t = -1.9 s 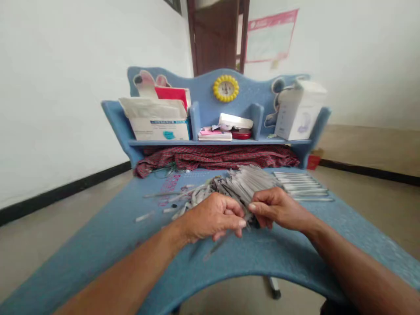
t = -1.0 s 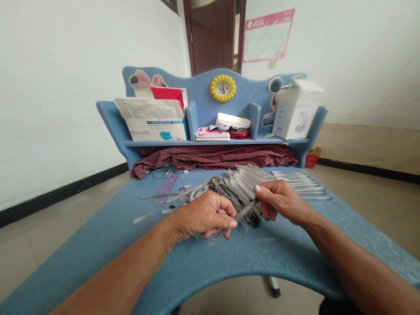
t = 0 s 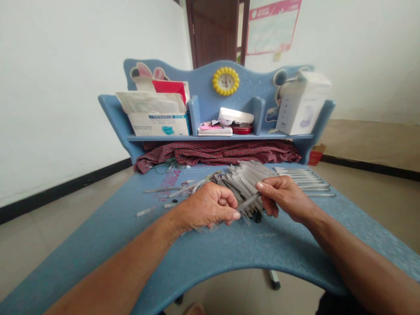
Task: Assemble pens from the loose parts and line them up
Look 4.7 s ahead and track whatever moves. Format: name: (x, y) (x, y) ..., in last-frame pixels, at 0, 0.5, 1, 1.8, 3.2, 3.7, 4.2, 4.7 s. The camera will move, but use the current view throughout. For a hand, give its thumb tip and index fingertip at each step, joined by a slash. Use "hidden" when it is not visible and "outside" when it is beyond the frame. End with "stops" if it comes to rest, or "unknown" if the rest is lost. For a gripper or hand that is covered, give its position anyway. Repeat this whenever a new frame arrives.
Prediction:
translucent grey pen: (243, 207) (244, 202) (257, 187) (248, 197) (240, 198) (246, 193) (259, 181) (255, 179)
left hand: (241, 217)/(237, 213) (244, 207)/(239, 209) (221, 199)/(219, 203) (218, 204)/(219, 209) (217, 210)/(222, 213) (221, 212)/(221, 215) (231, 197)/(232, 198) (231, 189)/(232, 193)
right hand: (254, 185)/(267, 205) (255, 191)/(251, 193) (264, 179)/(265, 184) (254, 197)/(254, 198) (245, 193)/(245, 198) (252, 185)/(254, 193) (273, 173)/(273, 176) (271, 172)/(272, 174)

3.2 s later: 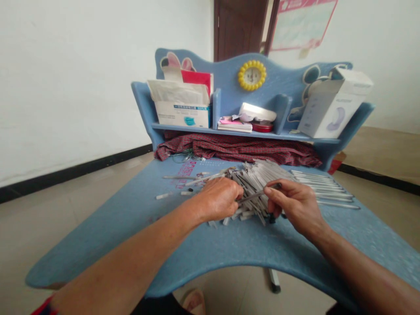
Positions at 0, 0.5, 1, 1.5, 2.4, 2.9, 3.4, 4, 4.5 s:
translucent grey pen: (257, 194) (264, 190) (282, 179) (277, 176) (260, 183) (314, 179) (310, 180) hidden hidden
left hand: (233, 203)/(237, 206) (236, 205)/(235, 207) (250, 192)/(250, 193) (251, 183)/(251, 187) (258, 184)/(253, 196) (252, 186)/(249, 190) (251, 185)/(248, 189) (251, 186)/(248, 192) (250, 186)/(247, 192)
right hand: (264, 189)/(263, 194) (273, 182)/(273, 191) (300, 172)/(298, 176) (297, 171)/(296, 174) (271, 186)/(263, 188) (333, 184)/(326, 183) (335, 187)/(321, 184) (334, 188)/(322, 188) (301, 182)/(298, 185)

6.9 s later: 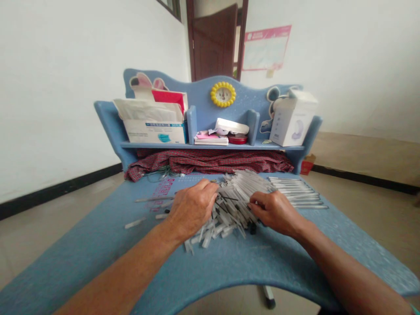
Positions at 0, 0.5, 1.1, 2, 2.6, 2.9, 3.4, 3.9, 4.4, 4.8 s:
translucent grey pen: (214, 193) (206, 185) (210, 188) (231, 197) (231, 200) (231, 199) (234, 199) (237, 204) (238, 211) (238, 211)
thin black ink refill: (234, 199) (241, 188) (241, 192) hidden hidden hidden hidden hidden hidden hidden
small black end plug: hidden hidden hidden hidden hidden (250, 191) (247, 192) (247, 197) (247, 207) (249, 207)
left hand: (215, 195)/(217, 194) (198, 189)/(199, 189) (202, 191)/(204, 193) (227, 202)/(230, 203) (227, 204)/(229, 206) (225, 205)/(227, 208) (228, 207)/(229, 209) (229, 214)/(232, 219) (228, 222)/(228, 227) (227, 221)/(228, 225)
right hand: (252, 204)/(252, 211) (263, 195)/(265, 203) (262, 197)/(262, 205) (247, 209)/(240, 207) (244, 205)/(242, 209) (253, 191)/(246, 197) (250, 193)/(243, 197) (249, 197)/(242, 204) (249, 209)/(249, 215) (248, 210)/(249, 214)

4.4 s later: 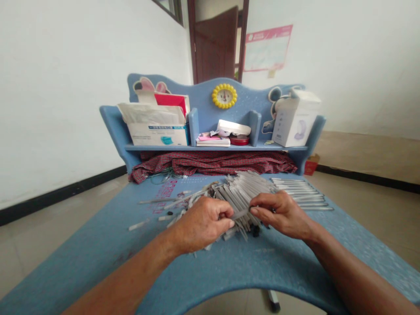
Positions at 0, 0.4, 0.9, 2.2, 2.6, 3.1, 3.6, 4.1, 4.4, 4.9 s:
translucent grey pen: (240, 214) (241, 213) (240, 213) (240, 212) (241, 214) (241, 211) (244, 209) (242, 210) (246, 213) (257, 200)
left hand: (231, 224)/(231, 230) (230, 223)/(230, 227) (230, 221)/(229, 226) (230, 220)/(229, 225) (230, 220)/(229, 222) (228, 216)/(227, 218) (231, 210)/(228, 219) (231, 211)/(228, 214) (239, 221)/(237, 221) (214, 214)/(213, 218)
right hand: (252, 211)/(252, 217) (251, 212)/(252, 216) (251, 211)/(252, 212) (250, 213)/(252, 216) (250, 207)/(261, 223) (249, 210)/(254, 217) (251, 207)/(260, 221) (250, 215)/(250, 212) (244, 221)/(238, 217) (265, 194)/(267, 201)

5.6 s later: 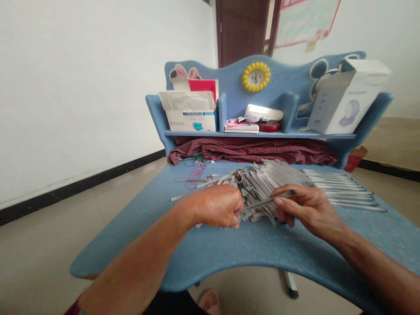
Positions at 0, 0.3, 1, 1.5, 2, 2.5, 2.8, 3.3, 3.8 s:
translucent grey pen: (266, 202) (266, 204) (264, 205) (276, 196) (282, 184) (277, 185) (278, 185) (271, 175) (279, 181)
left hand: (234, 224)/(230, 227) (235, 221)/(232, 224) (234, 217)/(234, 224) (243, 217)/(241, 219) (256, 188)/(251, 189) (254, 184)/(250, 187) (257, 185)/(251, 190) (256, 178)/(250, 182) (264, 185)/(258, 190)
right hand: (273, 200)/(271, 203) (271, 204)/(269, 205) (268, 200)/(267, 207) (285, 190)/(280, 193) (302, 186)/(302, 189) (295, 190)/(292, 191) (297, 188)/(293, 192) (290, 176)/(287, 178) (294, 178)/(294, 186)

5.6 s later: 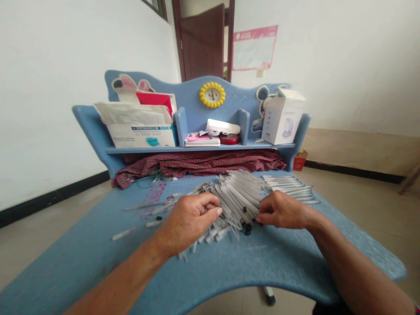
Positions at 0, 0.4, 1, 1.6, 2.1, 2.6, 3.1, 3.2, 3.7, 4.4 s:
translucent grey pen barrel: hidden hidden hidden (211, 192) (205, 186) (202, 189) (231, 216) (233, 218) (224, 210) (234, 216)
small black end plug: hidden hidden hidden (271, 250) (271, 250) (271, 250) (271, 250) (271, 250) (262, 234) (249, 211)
left hand: (221, 209)/(221, 212) (226, 228)/(229, 230) (215, 212)/(217, 211) (205, 199)/(207, 199) (195, 191)/(197, 191) (194, 194)/(196, 193) (222, 219)/(225, 220) (226, 222)/(228, 223) (220, 215)/(224, 216) (225, 223)/(228, 223)
right hand: (261, 219)/(271, 225) (243, 239)/(254, 241) (243, 235)/(247, 235) (255, 202)/(258, 208) (260, 196)/(264, 204) (258, 200)/(262, 209) (241, 218)/(250, 225) (244, 222)/(254, 227) (277, 249)/(273, 255) (247, 217)/(251, 217)

